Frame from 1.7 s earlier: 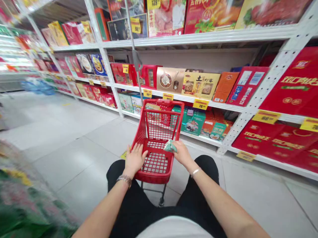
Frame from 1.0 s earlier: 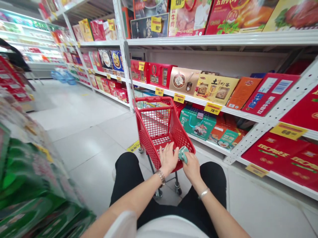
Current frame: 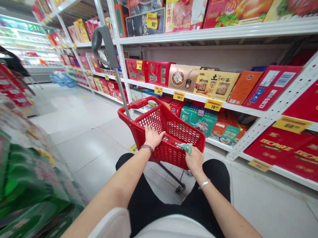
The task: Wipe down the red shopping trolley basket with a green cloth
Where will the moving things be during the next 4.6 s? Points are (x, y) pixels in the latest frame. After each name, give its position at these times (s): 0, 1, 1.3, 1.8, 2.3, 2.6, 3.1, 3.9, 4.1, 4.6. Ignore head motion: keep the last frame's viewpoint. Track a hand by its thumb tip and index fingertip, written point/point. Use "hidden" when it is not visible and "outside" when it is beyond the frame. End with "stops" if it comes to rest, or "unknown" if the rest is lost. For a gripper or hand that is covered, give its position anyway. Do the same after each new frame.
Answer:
red shopping trolley: (164, 136) (160, 134) (158, 134) (156, 138) (159, 144) (162, 148) (154, 151) (156, 150) stops
green cloth: (186, 148) (181, 144) (187, 135) (157, 138) (189, 142) (181, 148) (185, 153) (163, 154) (188, 152) (168, 154)
left hand: (150, 132)/(143, 133) (136, 122)/(128, 115) (142, 126)/(135, 119) (136, 128)/(136, 120) (143, 136)/(142, 128) (143, 138)/(144, 128) (135, 140)/(135, 130) (136, 143)/(137, 131) (139, 144)/(140, 131) (139, 143)/(140, 132)
right hand: (172, 151)/(170, 150) (170, 146)/(166, 142) (175, 136)/(173, 135) (147, 136)/(144, 135) (177, 139)/(175, 139) (169, 146)/(166, 145) (174, 154)/(169, 150) (153, 157)/(148, 152) (177, 157)/(171, 149) (159, 156)/(153, 152)

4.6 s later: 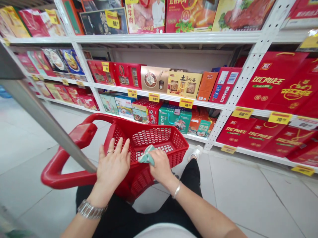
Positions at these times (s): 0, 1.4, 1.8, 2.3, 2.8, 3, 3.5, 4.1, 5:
red shopping trolley: (136, 155) (140, 151) (139, 148) (140, 150) (139, 150) (140, 149) (140, 149) (142, 148) (139, 149)
green cloth: (147, 156) (149, 155) (141, 161) (167, 147) (155, 151) (151, 154) (159, 145) (162, 147) (160, 147)
left hand: (113, 152)/(113, 140) (127, 153)/(123, 140) (123, 155)/(118, 142) (126, 154)/(120, 142) (128, 155)/(121, 142) (130, 156)/(123, 143) (129, 154)/(122, 143) (131, 155)/(124, 144) (125, 153)/(120, 144)
right hand: (138, 161)/(132, 157) (137, 168)/(130, 154) (122, 171)/(124, 156) (157, 154)/(151, 147) (147, 160)/(138, 151) (141, 163)/(134, 152) (151, 153)/(143, 146) (156, 157)/(146, 148) (154, 154)/(145, 145)

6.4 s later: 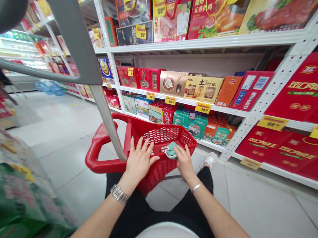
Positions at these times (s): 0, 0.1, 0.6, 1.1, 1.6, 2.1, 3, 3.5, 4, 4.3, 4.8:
red shopping trolley: (150, 149) (151, 149) (148, 148) (149, 151) (146, 151) (145, 152) (156, 145) (154, 142) (153, 144) stops
green cloth: (171, 151) (179, 148) (151, 167) (171, 154) (151, 157) (173, 152) (180, 155) (156, 171) (175, 162) (175, 160) (162, 172)
left hand: (143, 156)/(138, 144) (143, 158)/(140, 145) (139, 158)/(142, 143) (140, 156)/(138, 141) (136, 156)/(132, 141) (135, 156)/(132, 141) (131, 137)/(129, 132) (144, 149)/(146, 145) (147, 158)/(144, 153) (145, 156)/(143, 152) (133, 160)/(134, 153)
right hand: (164, 155)/(157, 147) (171, 153)/(164, 145) (138, 163)/(131, 153) (164, 155)/(156, 146) (142, 156)/(135, 148) (164, 151)/(157, 144) (171, 154)/(164, 148) (149, 172)/(139, 163) (168, 164)/(158, 158) (167, 161)/(158, 157) (154, 172)/(149, 169)

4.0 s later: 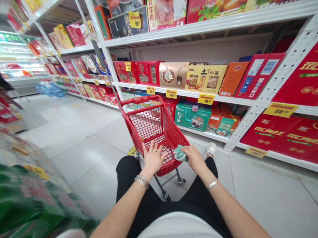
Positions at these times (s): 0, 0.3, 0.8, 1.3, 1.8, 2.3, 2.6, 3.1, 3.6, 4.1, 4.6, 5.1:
red shopping trolley: (157, 138) (155, 135) (155, 137) (163, 136) (170, 135) (171, 134) (168, 135) (166, 135) (169, 135) (167, 133) (166, 138) (166, 136)
green cloth: (180, 154) (180, 152) (167, 164) (157, 172) (185, 164) (187, 148) (177, 166) (167, 153) (195, 120) (158, 150) (206, 117) (204, 121)
left hand: (152, 152)/(148, 147) (150, 150)/(147, 146) (137, 155)/(138, 148) (141, 154)/(140, 148) (146, 152)/(145, 143) (146, 151)/(146, 142) (140, 149)/(142, 140) (131, 149)/(130, 143) (142, 154)/(139, 146) (137, 152)/(135, 142) (132, 158)/(131, 145) (118, 146)/(118, 138)
right hand: (173, 157)/(162, 151) (171, 153)/(163, 150) (159, 165)/(154, 163) (150, 173)/(143, 170) (179, 166)/(166, 163) (177, 150)/(168, 149) (168, 167)/(158, 169) (159, 158)/(148, 156) (186, 126)/(179, 122) (151, 153)/(142, 152) (196, 124)/(187, 120) (195, 127)/(186, 123)

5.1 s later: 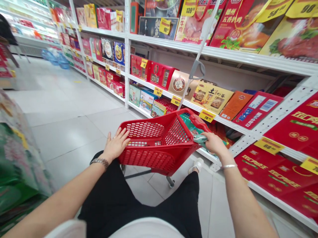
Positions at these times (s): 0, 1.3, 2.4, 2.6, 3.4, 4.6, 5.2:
red shopping trolley: (161, 143) (173, 143) (157, 134) (153, 134) (155, 137) (164, 145) (160, 149)
green cloth: (200, 139) (211, 153) (169, 145) (184, 139) (192, 141) (154, 149) (186, 160)
left hand: (113, 139)/(114, 132) (164, 148)/(165, 136) (152, 155)/(142, 134) (150, 155)/(140, 135) (141, 154)/(138, 134) (125, 133)/(127, 127) (118, 139)/(125, 128)
right hand: (191, 142)/(183, 137) (199, 155)/(193, 144) (162, 151)/(151, 139) (175, 142)/(166, 133) (183, 145)/(173, 140) (146, 148)/(139, 138) (177, 153)/(173, 148)

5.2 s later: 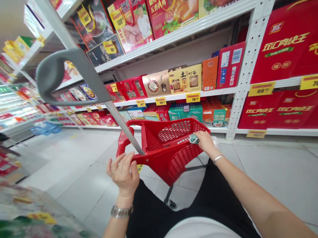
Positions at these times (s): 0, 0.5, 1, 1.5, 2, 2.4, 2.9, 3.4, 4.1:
red shopping trolley: (164, 145) (163, 145) (158, 147) (159, 149) (156, 150) (156, 151) (156, 151) stops
green cloth: (194, 139) (185, 143) (168, 154) (190, 143) (160, 158) (194, 138) (165, 156) (177, 150) (168, 155)
left hand: (119, 161)/(120, 148) (149, 146)/(138, 138) (145, 151)/(136, 144) (145, 152)/(137, 146) (141, 153)/(133, 148) (142, 154)/(132, 148) (140, 154)/(131, 149) (140, 156)/(131, 151) (138, 157)/(130, 153)
right hand: (183, 138)/(177, 136) (175, 142)/(167, 139) (157, 150)/(150, 147) (178, 142)/(171, 139) (151, 158)/(142, 150) (184, 141)/(176, 135) (155, 154)/(147, 150) (168, 150)/(161, 144) (159, 154)/(151, 149)

